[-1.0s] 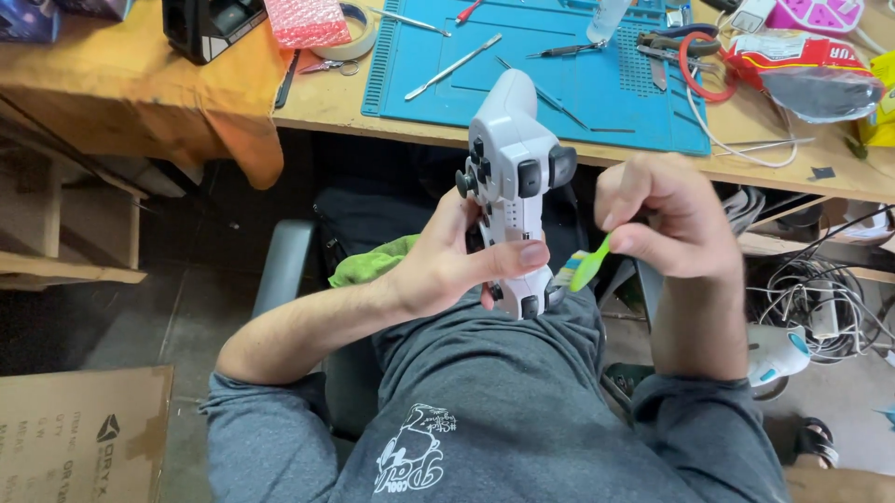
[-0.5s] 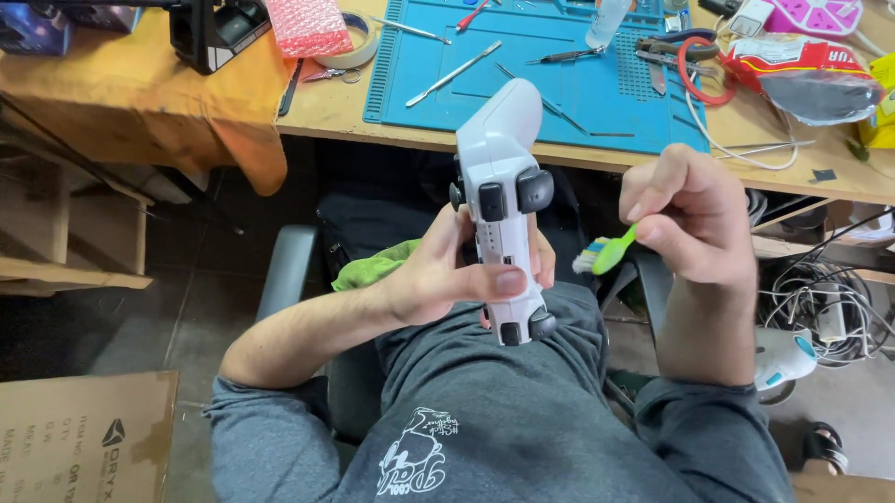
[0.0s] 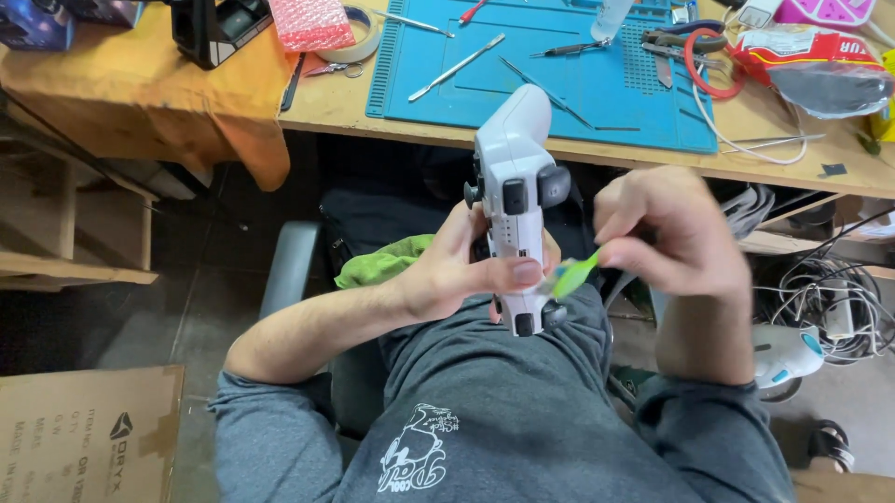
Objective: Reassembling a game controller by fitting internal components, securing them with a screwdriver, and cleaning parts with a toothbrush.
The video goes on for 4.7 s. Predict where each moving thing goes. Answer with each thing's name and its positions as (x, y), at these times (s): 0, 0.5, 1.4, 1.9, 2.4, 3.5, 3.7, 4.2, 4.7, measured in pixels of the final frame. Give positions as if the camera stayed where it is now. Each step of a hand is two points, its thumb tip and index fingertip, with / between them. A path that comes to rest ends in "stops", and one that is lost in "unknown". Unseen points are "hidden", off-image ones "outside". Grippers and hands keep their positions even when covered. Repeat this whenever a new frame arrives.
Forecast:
white game controller: (515, 211) (508, 204) (480, 175) (469, 170) (472, 173) (447, 166) (454, 167) (437, 157) (456, 174)
green toothbrush: (590, 263) (593, 259) (605, 247) (580, 246) (553, 262) (613, 232) (578, 245) (558, 235) (553, 252)
left hand: (539, 273)/(547, 267) (533, 255)/(545, 256) (517, 187)/(510, 186) (508, 186)/(503, 186) (508, 185)/(505, 196) (479, 186)/(502, 212) (476, 173)/(497, 199) (435, 154)/(475, 163) (476, 178)/(496, 202)
right hand: (604, 256)/(615, 243) (609, 246)/(619, 236) (610, 240)/(625, 227) (583, 241)/(600, 229) (554, 256)/(574, 242) (626, 223)/(646, 211) (588, 241)/(609, 224) (558, 226)/(580, 217) (556, 254)/(589, 237)

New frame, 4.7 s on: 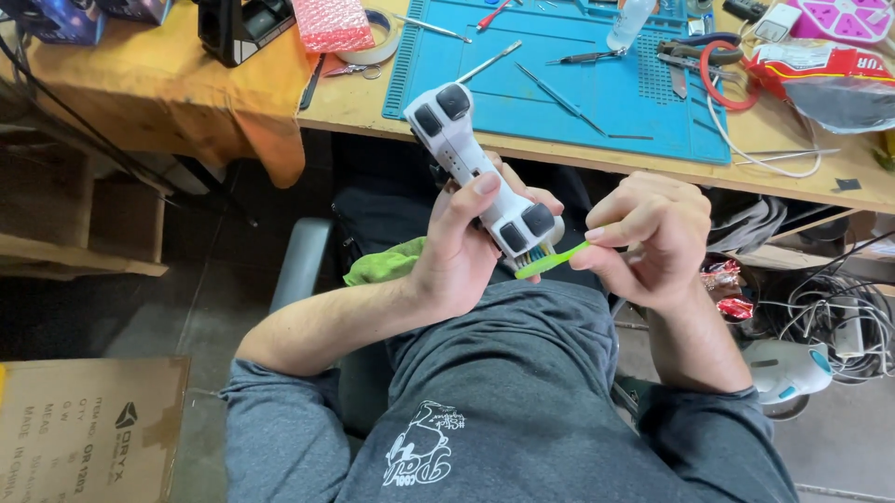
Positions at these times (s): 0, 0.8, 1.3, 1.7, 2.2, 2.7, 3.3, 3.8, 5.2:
white game controller: (478, 173) (470, 169) (470, 169) (465, 165) (480, 181) (527, 241) (538, 248) (557, 249) (577, 305)
green toothbrush: (569, 254) (578, 243) (598, 218) (602, 202) (625, 203) (644, 225) (650, 232) (667, 252) (692, 255)
left hand: (498, 177)/(516, 202) (485, 176)/(515, 197) (478, 169)/(509, 197) (470, 161)/(507, 185) (436, 173)/(512, 178) (489, 220)/(554, 255) (509, 236)/(562, 263) (550, 293)/(574, 280) (565, 371)/(573, 307)
right hand: (573, 256)/(606, 240) (580, 244)/(612, 229) (600, 217)/(631, 209) (614, 196)/(644, 195) (636, 196)/(663, 193) (661, 222)/(682, 210) (668, 229)/(688, 218) (675, 254)/(698, 235) (705, 249)/(727, 233)

